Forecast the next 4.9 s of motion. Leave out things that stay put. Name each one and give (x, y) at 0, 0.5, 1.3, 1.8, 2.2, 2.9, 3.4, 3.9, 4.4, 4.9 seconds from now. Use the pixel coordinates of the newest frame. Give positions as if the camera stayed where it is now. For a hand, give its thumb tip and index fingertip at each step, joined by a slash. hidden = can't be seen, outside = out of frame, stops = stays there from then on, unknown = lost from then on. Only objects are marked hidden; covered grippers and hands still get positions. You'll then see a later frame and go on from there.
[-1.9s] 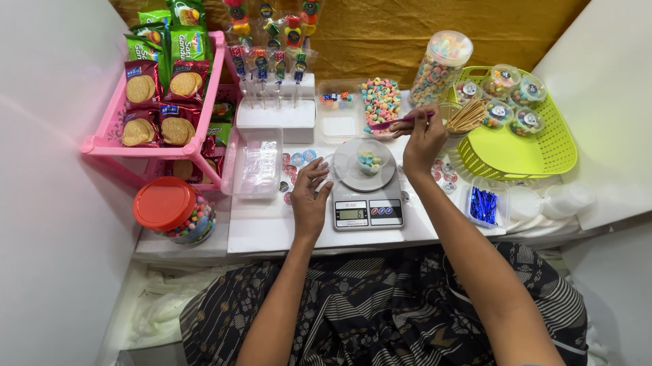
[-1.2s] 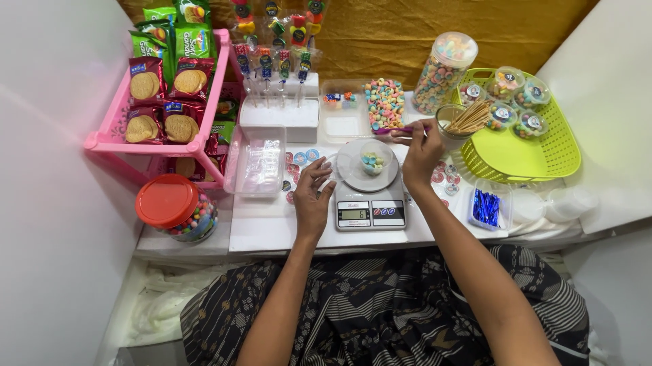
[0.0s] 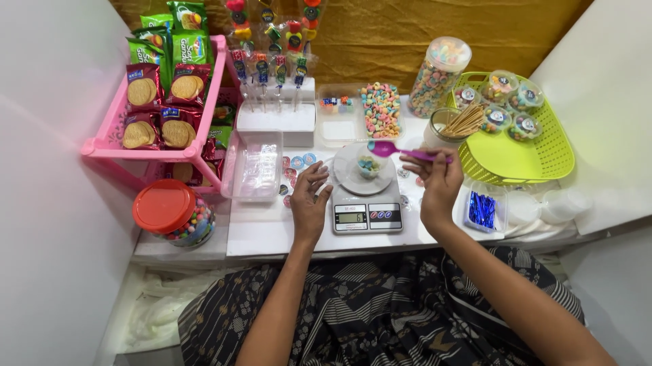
purple plastic spoon: (403, 151) (393, 169) (407, 144) (408, 122) (405, 125) (398, 125) (404, 127) (409, 119) stops
right hand: (446, 153)/(432, 153) (421, 173)/(407, 175) (446, 148)/(429, 145) (422, 134)/(411, 120) (415, 136)/(404, 122) (413, 134)/(399, 126) (423, 132)/(408, 128) (418, 127)/(407, 120) stops

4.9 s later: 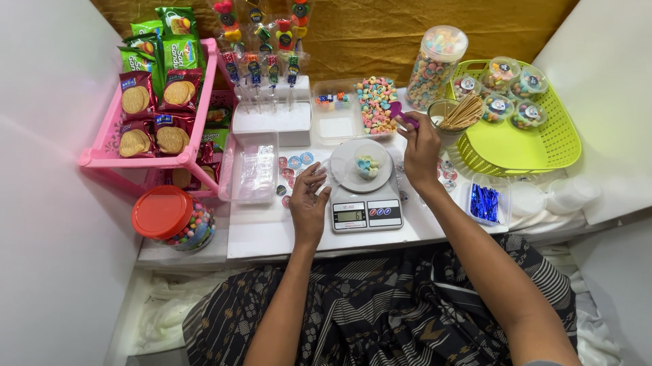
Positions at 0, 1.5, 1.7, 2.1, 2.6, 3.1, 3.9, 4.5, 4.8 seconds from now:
purple plastic spoon: (403, 116) (407, 125) (409, 134) (401, 135) (398, 111) (400, 105) (391, 110) (396, 155) (397, 114)
right hand: (413, 120)/(404, 115) (429, 141)/(420, 128) (441, 148)/(426, 137) (428, 149)/(411, 141) (405, 115)/(398, 110) (418, 108)/(408, 102) (412, 121)/(407, 112) (431, 160)/(417, 155) (424, 119)/(412, 112)

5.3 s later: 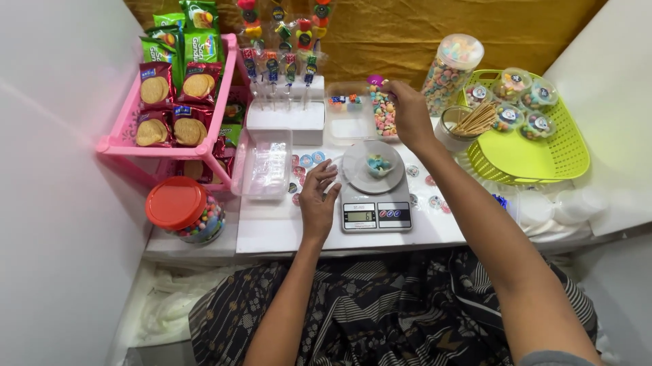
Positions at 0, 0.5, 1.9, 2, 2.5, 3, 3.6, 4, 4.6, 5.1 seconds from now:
purple plastic spoon: (381, 83) (382, 97) (355, 94) (357, 95) (362, 92) (363, 88) (353, 91) (351, 96) (355, 92) (357, 90)
right hand: (389, 92)/(378, 90) (400, 116)/(389, 115) (365, 94)/(358, 91) (369, 95)/(358, 92) (377, 90)/(366, 85) (375, 85)/(365, 74) (351, 78)/(348, 64) (358, 91)/(349, 78) (354, 82)/(352, 85) (358, 79)/(356, 85)

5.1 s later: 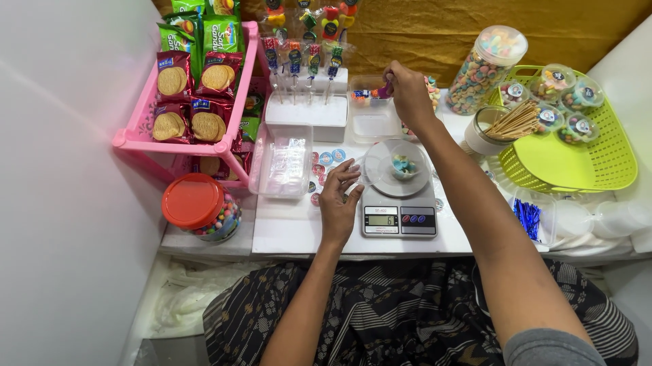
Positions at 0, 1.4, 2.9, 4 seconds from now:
purple plastic spoon: (387, 87) (393, 96) (443, 129) (437, 163)
right hand: (389, 76)/(386, 82) (402, 106)/(393, 97) (449, 146)/(439, 138) (464, 184)/(449, 176)

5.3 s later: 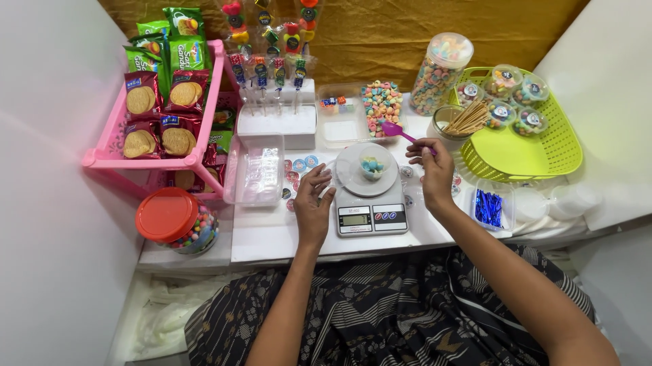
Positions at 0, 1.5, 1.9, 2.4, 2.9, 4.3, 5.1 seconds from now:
purple plastic spoon: (404, 135) (403, 156) (395, 161) (394, 162) (398, 153) (407, 104) (394, 93)
right hand: (427, 147)/(415, 142) (430, 169)/(417, 173) (423, 159)/(414, 155) (411, 163)/(411, 154) (428, 151)/(410, 152) (414, 109)/(406, 101) (415, 94)/(401, 90)

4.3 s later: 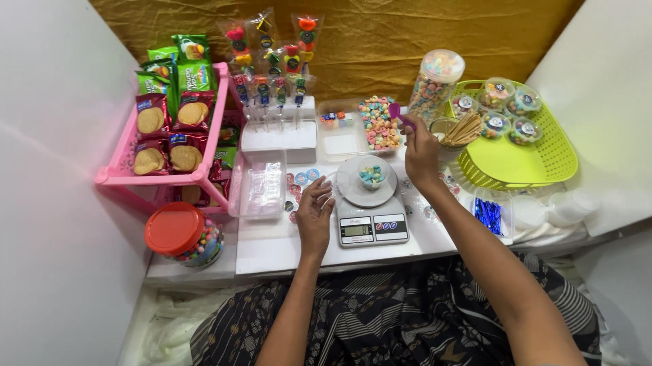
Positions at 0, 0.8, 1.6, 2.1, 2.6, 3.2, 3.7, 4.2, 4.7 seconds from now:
purple plastic spoon: (402, 118) (391, 108) (383, 118) (399, 120) (410, 142) (400, 152) (394, 154) stops
right hand: (410, 122)/(402, 115) (410, 108)/(397, 105) (392, 122)/(384, 123) (411, 129)/(398, 124) (426, 156)/(415, 146) (414, 184)/(399, 158) (412, 185)/(399, 166) (414, 174)/(406, 168) (450, 136)/(446, 124)

